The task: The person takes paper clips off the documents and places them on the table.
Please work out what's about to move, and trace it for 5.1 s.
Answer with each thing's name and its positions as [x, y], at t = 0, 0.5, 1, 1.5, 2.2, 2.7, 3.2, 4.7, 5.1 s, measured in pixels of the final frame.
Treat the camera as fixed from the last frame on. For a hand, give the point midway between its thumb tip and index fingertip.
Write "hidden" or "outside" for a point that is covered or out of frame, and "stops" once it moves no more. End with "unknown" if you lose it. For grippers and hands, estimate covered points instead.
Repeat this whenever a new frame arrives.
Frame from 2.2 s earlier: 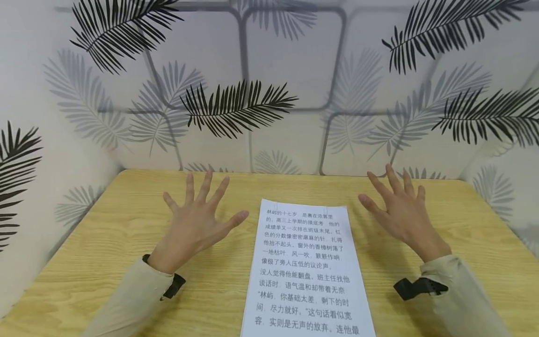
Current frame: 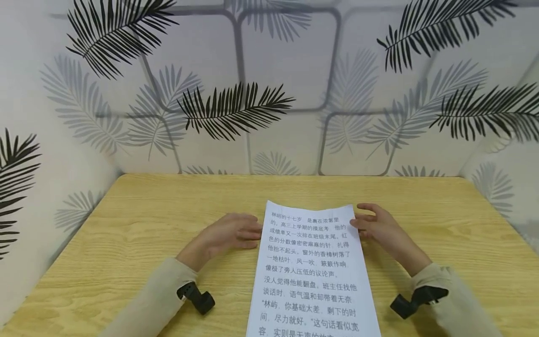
stack of printed white documents: [312, 268] [314, 263] [321, 220] [311, 210] [321, 249] [316, 258] [303, 255] [311, 230] [310, 232]
small metal paper clip: hidden hidden [276, 150] [272, 139] [308, 158] [328, 167] [313, 162] [388, 129] [384, 131]
small metal paper clip: [334, 213] [335, 200] [369, 145] [370, 138] [393, 177] hidden hidden [349, 147] [347, 147]
left hand: [260, 219] [273, 211] [272, 166] [264, 159] [286, 177] [292, 185] [285, 180] [259, 161] [258, 160]
right hand: [347, 209] [345, 199] [379, 148] [385, 134] [305, 151] [318, 167] [312, 164] [396, 130] [389, 131]

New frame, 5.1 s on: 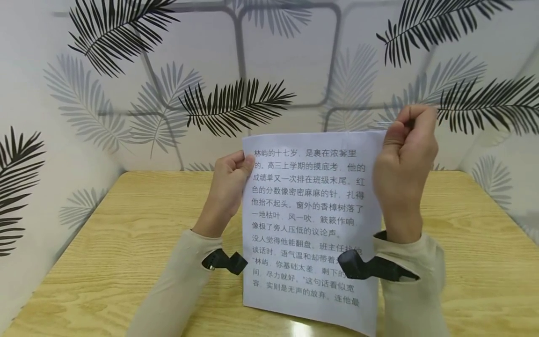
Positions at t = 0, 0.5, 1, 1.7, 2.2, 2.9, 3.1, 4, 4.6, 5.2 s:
stack of printed white documents: [312, 225] [303, 224] [300, 224] [299, 222] [301, 224] [308, 240] [300, 238] [297, 246] stops
small metal paper clip: [383, 124] hidden hidden hidden [406, 211] stops
small metal paper clip: [347, 141] [338, 145] [334, 146] [334, 146] [336, 147] [352, 169] [345, 170] [346, 183] stops
left hand: [260, 156] [257, 157] [255, 157] [255, 157] [256, 156] [268, 173] [266, 174] [270, 181] [266, 179] [266, 178]
right hand: [388, 124] [353, 138] [362, 135] unknown

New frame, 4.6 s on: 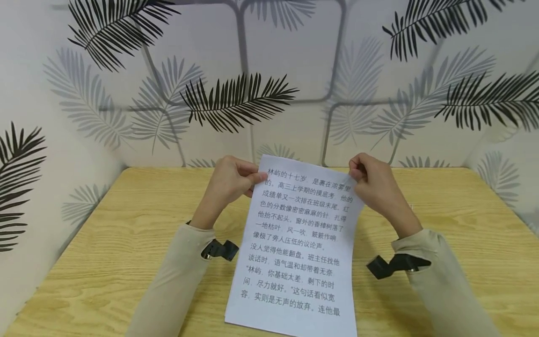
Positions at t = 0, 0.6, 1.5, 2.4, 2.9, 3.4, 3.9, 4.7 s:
stack of printed white documents: [298, 242] [298, 242] [297, 241] [299, 237] [298, 237] [298, 238] [299, 240] [310, 253]
small metal paper clip: [347, 178] [348, 178] [374, 163] [424, 187] [420, 199] [415, 209] stops
left hand: [268, 176] [268, 175] [265, 174] [261, 172] [261, 172] [261, 173] [260, 175] [269, 200]
right hand: [353, 176] [351, 171] [359, 163] [404, 185] unknown

